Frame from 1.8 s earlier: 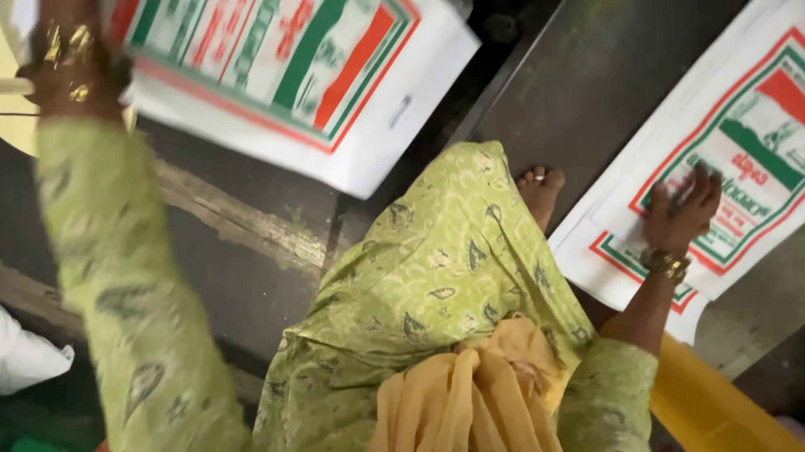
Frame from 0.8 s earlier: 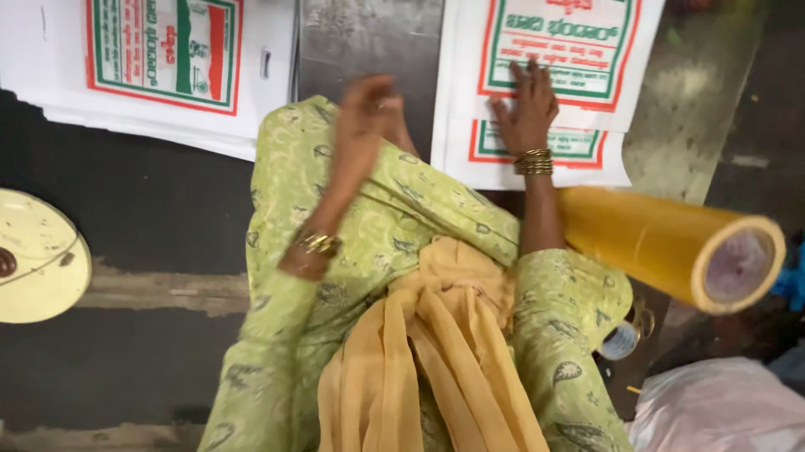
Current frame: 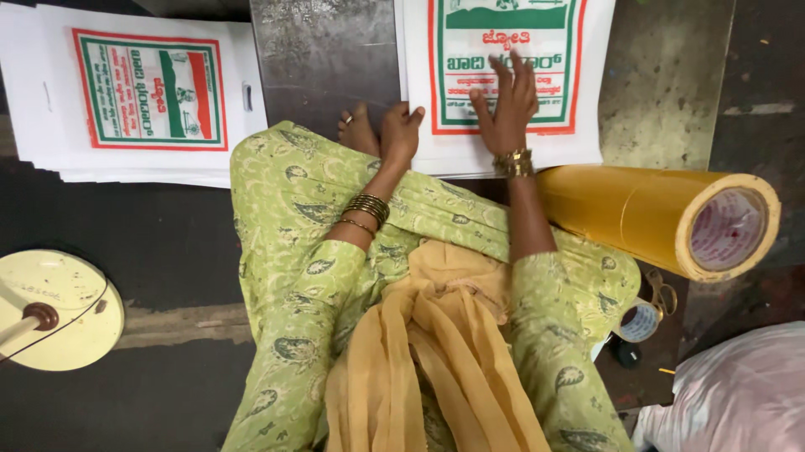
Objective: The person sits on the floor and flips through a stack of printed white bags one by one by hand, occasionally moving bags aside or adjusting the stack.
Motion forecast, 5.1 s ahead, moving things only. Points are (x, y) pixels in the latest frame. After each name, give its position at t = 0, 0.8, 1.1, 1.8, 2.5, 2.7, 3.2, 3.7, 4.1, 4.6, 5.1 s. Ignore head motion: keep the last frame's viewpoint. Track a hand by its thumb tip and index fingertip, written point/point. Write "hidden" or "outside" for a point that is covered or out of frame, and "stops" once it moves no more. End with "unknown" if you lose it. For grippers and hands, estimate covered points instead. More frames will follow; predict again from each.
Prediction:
printed white bag: hidden hidden outside (515, 23) hidden hidden hidden hidden hidden hidden hidden
printed white bag: hidden hidden hidden hidden (517, 5) (514, 25) (514, 52) hidden hidden hidden hidden
printed white bag: hidden hidden hidden hidden hidden hidden outside (519, 24) (518, 23) hidden hidden
printed white bag: hidden hidden hidden hidden hidden hidden hidden hidden hidden outside (526, 17)
left hand: (423, 107)/(420, 111) (418, 109)/(422, 120) (421, 106)/(422, 122) (416, 100)/(414, 110) (408, 88)/(410, 93) (407, 85)/(409, 85) (410, 80)/(414, 80) (410, 74)/(420, 90) (414, 81)/(416, 83) (410, 76)/(411, 76) (419, 92)/(422, 107)
right hand: (469, 90)/(493, 59) (461, 139)/(477, 117) (474, 83)/(498, 49) (457, 139)/(476, 108) (452, 129)/(472, 93) (454, 146)/(471, 113) (463, 107)/(485, 76) (463, 148)/(483, 114) (462, 144)/(481, 112) (455, 127)/(476, 90) (461, 124)/(483, 96)

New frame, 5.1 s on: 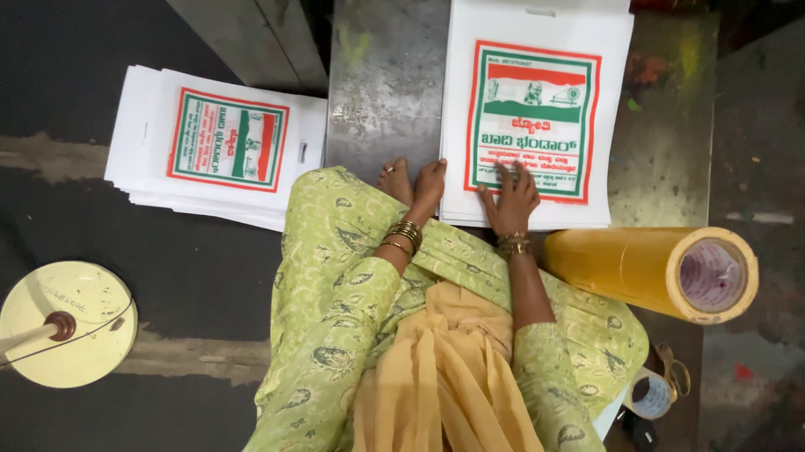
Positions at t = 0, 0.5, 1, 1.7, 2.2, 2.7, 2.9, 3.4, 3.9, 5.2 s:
printed white bag: hidden hidden hidden hidden (541, 35) (532, 109) (531, 113) (526, 180) hidden hidden
printed white bag: hidden hidden hidden hidden hidden hidden hidden (537, 66) (527, 104) hidden
left hand: (444, 161)/(445, 174) (436, 163)/(441, 171) (436, 157)/(439, 159) (440, 162)/(440, 161) (441, 158)/(439, 154) (443, 159)/(440, 148) (443, 163)/(442, 155) (440, 153)/(441, 151) stops
right hand: (478, 187)/(498, 166) (471, 185)/(494, 156) (478, 177)/(499, 155) (472, 202)/(496, 174) (478, 163)/(507, 131) (475, 209)/(497, 181) (476, 207)/(495, 182) (480, 145)/(505, 116) (475, 192)/(492, 170) (478, 188)/(492, 177)

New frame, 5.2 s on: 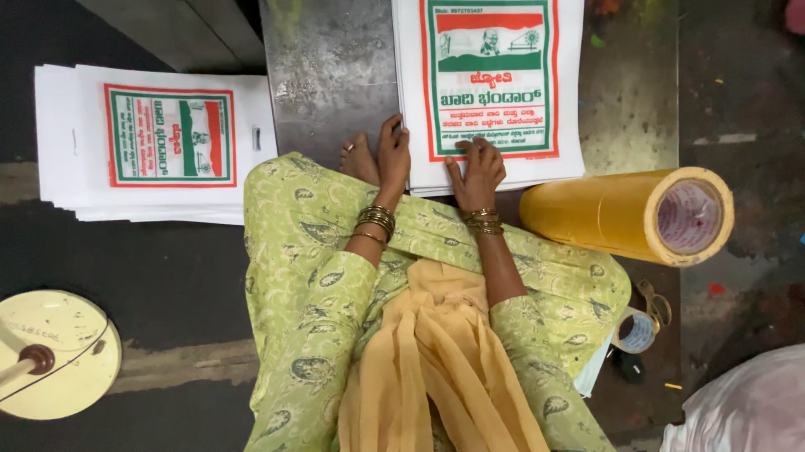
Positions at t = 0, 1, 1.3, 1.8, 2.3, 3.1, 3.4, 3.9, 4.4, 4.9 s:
printed white bag: hidden (488, 62) (493, 120) hidden hidden hidden hidden hidden hidden hidden
printed white bag: hidden hidden (493, 20) (488, 61) (492, 104) hidden hidden hidden hidden hidden
printed white bag: hidden hidden hidden hidden (490, 19) (493, 69) (500, 144) hidden hidden hidden
printed white bag: hidden hidden hidden hidden hidden hidden (499, 18) (490, 66) (497, 113) hidden
printed white bag: hidden hidden hidden hidden hidden hidden hidden hidden (495, 13) (489, 60)
left hand: (405, 132)/(401, 119) (404, 132)/(404, 129) (402, 130)/(406, 133) (405, 130)/(409, 140) (403, 128)/(407, 134) (420, 124)/(408, 134) (422, 118)/(411, 138) (415, 107)/(410, 118) (415, 100)/(408, 103) (412, 102)/(402, 93)
right hand: (445, 160)/(458, 146) (435, 159)/(451, 133) (445, 128)/(465, 100) (434, 171)/(450, 143) (447, 93)/(470, 60) (445, 142)/(463, 113) (444, 98)/(467, 62) (434, 167)/(450, 138) (450, 91)/(471, 58) (440, 171)/(457, 141)

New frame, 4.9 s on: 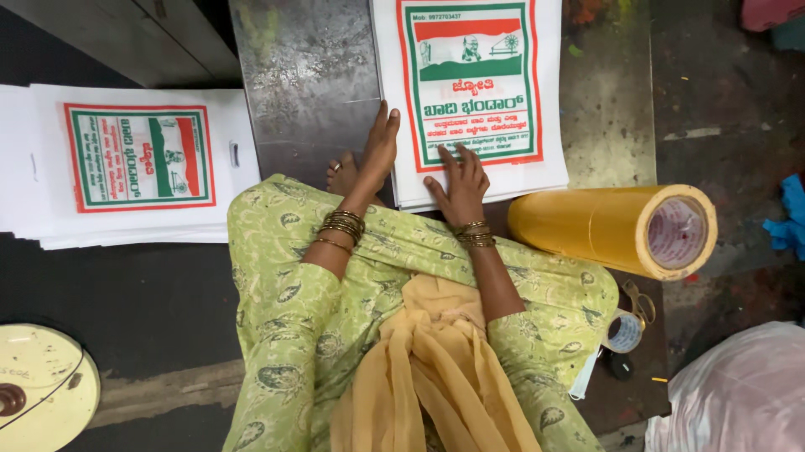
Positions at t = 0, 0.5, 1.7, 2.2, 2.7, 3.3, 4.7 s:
printed white bag: hidden (472, 21) (480, 169) hidden hidden hidden hidden
printed white bag: hidden hidden (475, 35) (473, 64) (483, 152) hidden hidden
printed white bag: hidden hidden hidden hidden (476, 43) (472, 65) hidden
left hand: (395, 111)/(384, 101) (385, 106)/(384, 103) (389, 113)/(392, 119) (402, 128)/(402, 148) (397, 125)/(395, 147) (410, 136)/(391, 131) (395, 114)/(387, 117)
right hand: (425, 180)/(442, 149) (431, 88)/(454, 53) (423, 116)/(442, 80) (422, 156)/(438, 129) (429, 119)/(451, 82) (426, 168)/(443, 143) (435, 112)/(460, 79)

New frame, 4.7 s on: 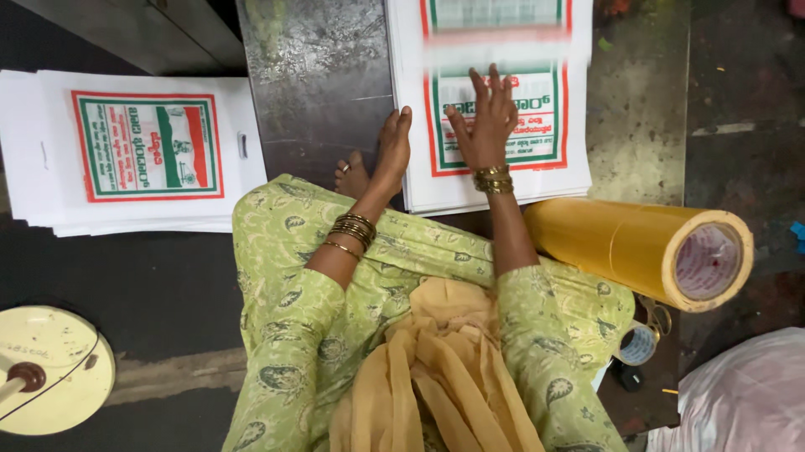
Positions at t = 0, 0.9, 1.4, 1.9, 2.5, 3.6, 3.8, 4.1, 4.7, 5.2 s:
printed white bag: (496, 18) (495, 58) hidden hidden hidden hidden hidden hidden hidden hidden
left hand: (405, 110)/(397, 112) (420, 129)/(417, 134) (411, 122)/(409, 132) (414, 126)/(403, 130) (405, 122)/(401, 129) stops
right hand: (448, 110)/(476, 74) (449, 141)/(468, 113) (440, 179)/(459, 147) (446, 149)/(463, 122) (437, 179)/(453, 149) (432, 177)/(448, 143) (435, 171)/(450, 141) (450, 125)/(470, 92) (435, 173)/(449, 143) (441, 139)/(464, 104)

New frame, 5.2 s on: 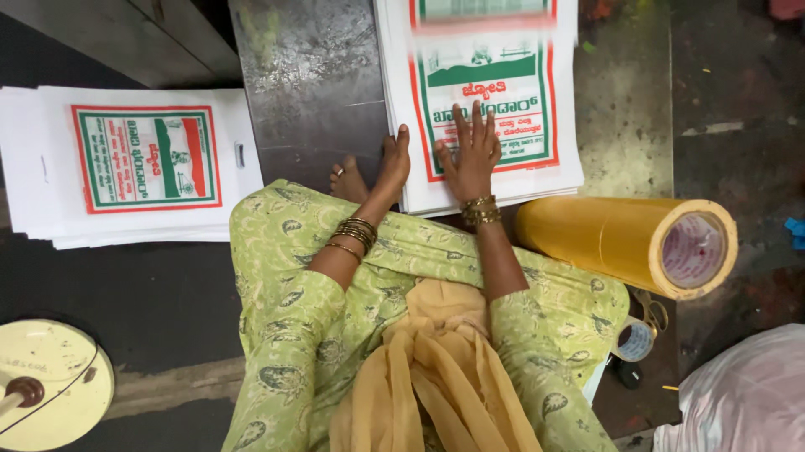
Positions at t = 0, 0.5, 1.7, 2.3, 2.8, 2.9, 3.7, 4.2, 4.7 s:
printed white bag: (483, 13) (478, 77) hidden hidden hidden hidden hidden hidden hidden
printed white bag: hidden hidden hidden (494, 52) (492, 84) (492, 81) hidden hidden hidden
printed white bag: hidden hidden hidden hidden hidden hidden (493, 78) (498, 114) hidden
printed white bag: hidden hidden hidden hidden hidden hidden hidden outside (490, 76)
right hand: (436, 143)/(458, 108) (426, 184)/(441, 152) (434, 178)/(451, 151) (447, 158)/(469, 124) (445, 191)/(464, 164) (447, 184)/(465, 159) (445, 191)/(461, 159) (447, 150)/(469, 111) (441, 189)/(458, 158)

